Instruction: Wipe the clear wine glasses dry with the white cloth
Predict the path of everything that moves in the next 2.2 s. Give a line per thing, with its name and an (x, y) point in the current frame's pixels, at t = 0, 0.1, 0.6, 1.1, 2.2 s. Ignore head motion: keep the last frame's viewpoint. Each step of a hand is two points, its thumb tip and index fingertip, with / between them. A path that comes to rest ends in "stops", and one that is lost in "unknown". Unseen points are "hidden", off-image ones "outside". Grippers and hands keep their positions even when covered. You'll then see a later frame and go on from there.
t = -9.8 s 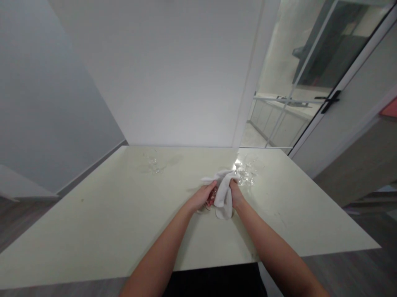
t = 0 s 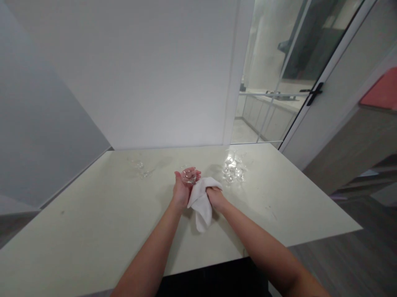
white cloth: (202, 201) (201, 197) (204, 200) (196, 203) (196, 206)
clear wine glass: (189, 177) (182, 175) (190, 173) (239, 176) (246, 194)
left hand: (176, 170)/(192, 170) (169, 170)/(185, 167) (195, 178)/(192, 168) (254, 183)/(240, 175) (267, 213)/(252, 197)
right hand: (203, 187)/(199, 186) (207, 183)/(202, 182) (202, 186)/(199, 185) (195, 187)/(193, 182) (192, 200)/(187, 200)

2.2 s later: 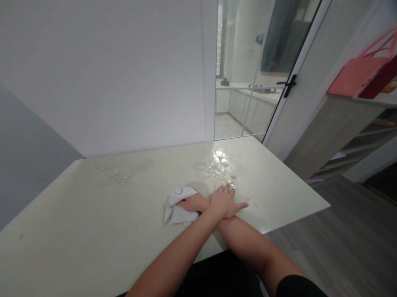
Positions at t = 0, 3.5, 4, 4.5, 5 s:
white cloth: (179, 207) hidden hidden hidden (192, 192)
clear wine glass: (230, 188) (227, 177) stops
clear wine glass: (116, 173) (114, 175) (154, 169) (182, 190) (184, 188)
left hand: (249, 204)/(236, 190) (129, 172)/(104, 178) (159, 172)/(153, 165) (183, 185)/(186, 184) (185, 192)/(185, 182)

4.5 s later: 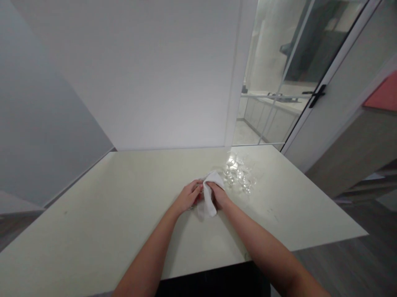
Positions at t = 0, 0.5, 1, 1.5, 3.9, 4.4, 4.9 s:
clear wine glass: (201, 191) (202, 190) (202, 190) (202, 191) (208, 183) stops
left hand: (203, 186)/(205, 186) (204, 193)/(204, 184) (205, 194)/(204, 185) (205, 195)/(204, 187) (210, 192)/(205, 176) stops

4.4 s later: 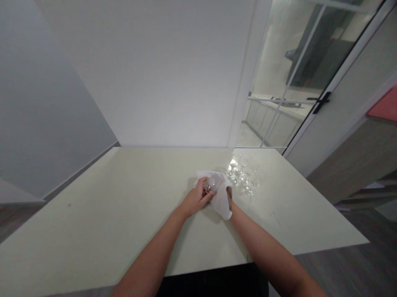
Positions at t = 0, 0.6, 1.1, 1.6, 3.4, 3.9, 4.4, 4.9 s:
white cloth: (220, 196) (218, 196) (212, 193) (213, 195) hidden (216, 187) stops
left hand: (213, 193)/(209, 180) (211, 191)/(210, 178) (207, 188)/(207, 176) (209, 191)/(207, 179) (206, 183)/(205, 187) (193, 177)/(198, 183) (201, 183)/(200, 185) (195, 176)/(196, 180)

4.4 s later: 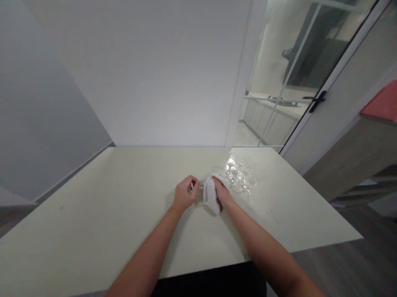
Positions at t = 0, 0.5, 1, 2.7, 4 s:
white cloth: (213, 188) (212, 189) (211, 195) (215, 199) (216, 197)
left hand: (198, 184)/(197, 186) (193, 176)/(194, 181) (208, 194)/(204, 185) (212, 197)/(207, 180) (211, 197)/(207, 180)

